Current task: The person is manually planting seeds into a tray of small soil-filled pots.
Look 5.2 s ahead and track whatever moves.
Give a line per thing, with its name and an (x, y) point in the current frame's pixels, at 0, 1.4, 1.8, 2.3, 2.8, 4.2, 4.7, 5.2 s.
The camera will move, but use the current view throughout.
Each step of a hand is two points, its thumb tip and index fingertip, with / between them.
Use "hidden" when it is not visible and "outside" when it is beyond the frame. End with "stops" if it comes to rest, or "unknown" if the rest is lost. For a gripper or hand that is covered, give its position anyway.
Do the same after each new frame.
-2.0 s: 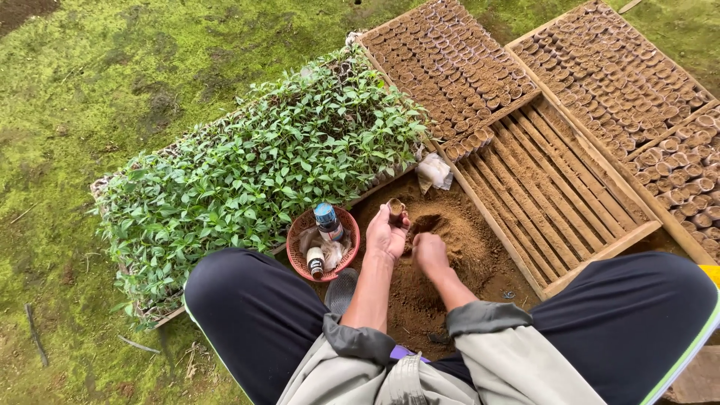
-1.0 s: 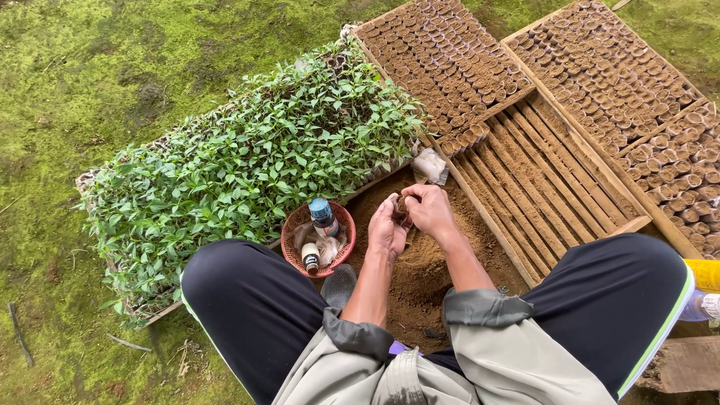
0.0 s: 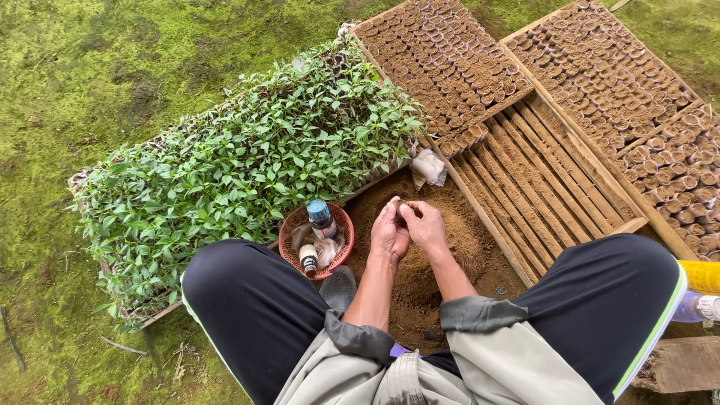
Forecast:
small soil-filled plastic pot: (405, 210) (411, 208) (410, 209) (444, 188) (494, 127) (482, 121) stops
left hand: (389, 203)/(395, 197) (387, 199)/(406, 195) (392, 189)/(412, 196) (433, 177)/(426, 183) (434, 193)/(428, 191) (431, 189)/(428, 186) (417, 194)/(420, 188) (397, 200)/(397, 201)
right hand: (401, 205)/(408, 201) (413, 203)/(416, 203) (421, 200)/(423, 197) (455, 179)/(455, 177) (503, 117)/(503, 114) (486, 110)/(486, 110) (492, 133)/(493, 131) (449, 174)/(449, 172)

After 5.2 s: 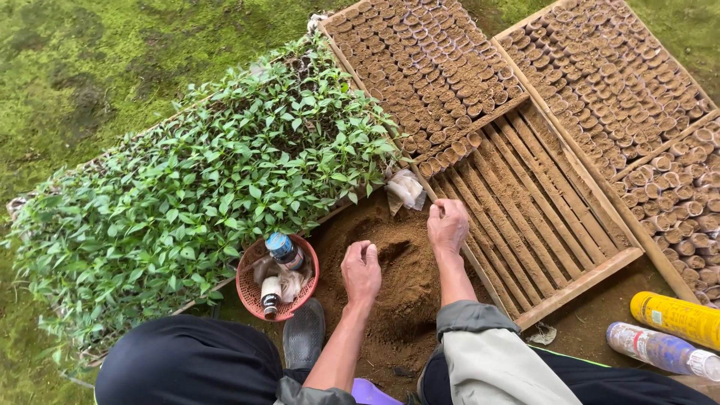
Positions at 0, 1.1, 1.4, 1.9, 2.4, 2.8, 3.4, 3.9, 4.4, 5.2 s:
small translucent plastic pot sleeve: hidden hidden (420, 201) (388, 236) (369, 250) (385, 260) (386, 258) (392, 249) (384, 248) (378, 248)
left hand: (372, 247)/(372, 246) (371, 256)/(372, 251) (369, 258)/(372, 252) (363, 243)/(374, 252) (359, 248)/(363, 252) (373, 248)/(381, 253) (379, 244)/(385, 248) (377, 269)/(376, 241) (381, 258)/(379, 247) (375, 256)/(377, 256)
right hand: (435, 206)/(435, 204) (428, 204)/(427, 204) (429, 207)/(424, 212) (398, 237)/(392, 241) (383, 261)/(383, 263) (396, 268)/(395, 262) (387, 268)/(387, 265) (393, 251)/(392, 248) (384, 252)/(383, 248) (381, 250)/(379, 247)

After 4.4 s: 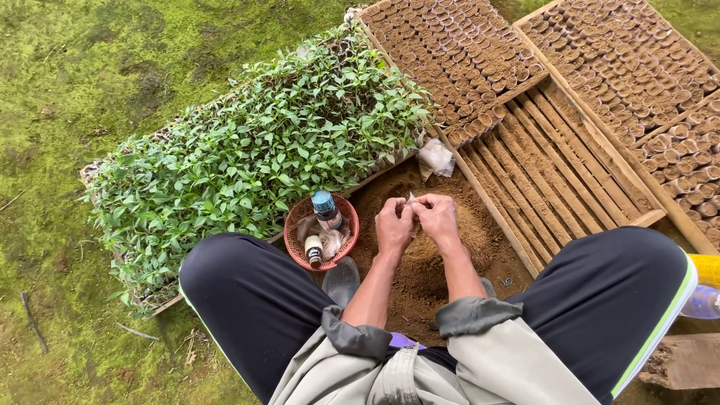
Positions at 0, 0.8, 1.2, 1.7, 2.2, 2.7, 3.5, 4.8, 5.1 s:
small translucent plastic pot sleeve: (412, 202) (405, 205) (403, 207) (403, 216) (394, 214) (393, 216) (401, 215) (398, 215) (393, 218)
left hand: (410, 210)/(408, 202) (404, 210)/(405, 210) (400, 212)/(401, 212) (395, 215)/(397, 216) (388, 215)/(391, 216) (388, 215)/(390, 217) (399, 217)/(401, 218) (385, 212)/(395, 215) (386, 208)/(389, 204)
right hand: (412, 206)/(411, 204) (407, 209)/(406, 207) (404, 212)/(402, 210) (408, 212)/(409, 212) (401, 235)/(407, 223) (412, 215)/(412, 209) (411, 213)/(405, 204) (402, 221)/(402, 217) (401, 221)/(398, 215)

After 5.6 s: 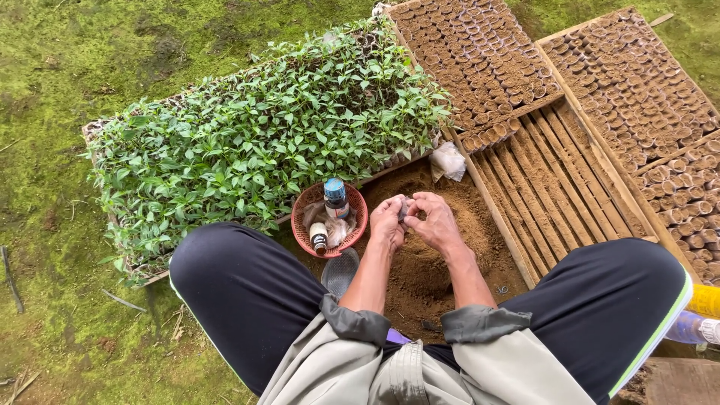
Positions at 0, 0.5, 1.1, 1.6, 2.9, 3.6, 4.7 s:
right hand: (407, 221)/(411, 221) (410, 217)/(412, 219) (409, 230)/(418, 214) (406, 237)/(416, 234) (411, 207)/(415, 212) (414, 208)/(417, 210) (426, 197)/(422, 193)

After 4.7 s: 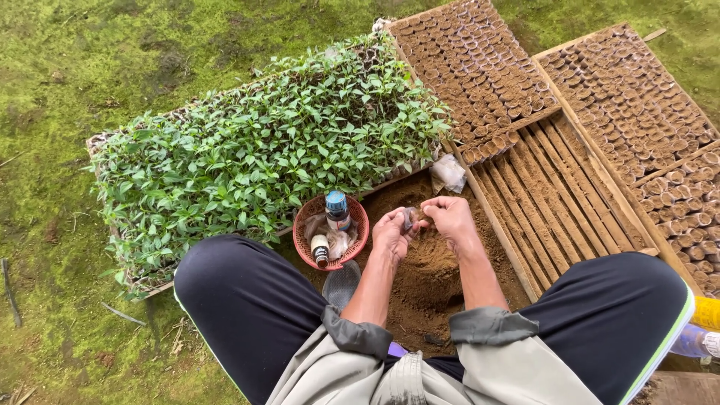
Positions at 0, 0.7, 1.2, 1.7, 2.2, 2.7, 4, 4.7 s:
right hand: (426, 208)/(423, 204) (430, 210)/(420, 205) (430, 216)/(415, 207) (418, 229)/(417, 224) (422, 225)/(421, 223) (431, 214)/(425, 210) (410, 248)/(409, 232) (422, 205)/(422, 203)

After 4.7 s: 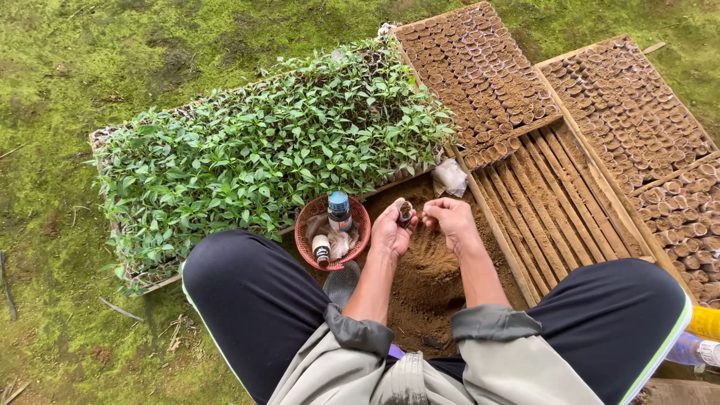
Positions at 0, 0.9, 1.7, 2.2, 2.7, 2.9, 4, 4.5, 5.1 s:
right hand: (425, 207)/(425, 205) (419, 206)/(411, 199) (417, 212)/(409, 205) (412, 215)/(406, 212) (422, 202)/(417, 199) (433, 213)/(431, 209) (408, 260)/(418, 252) (419, 244)/(417, 240) (430, 215)/(431, 219)

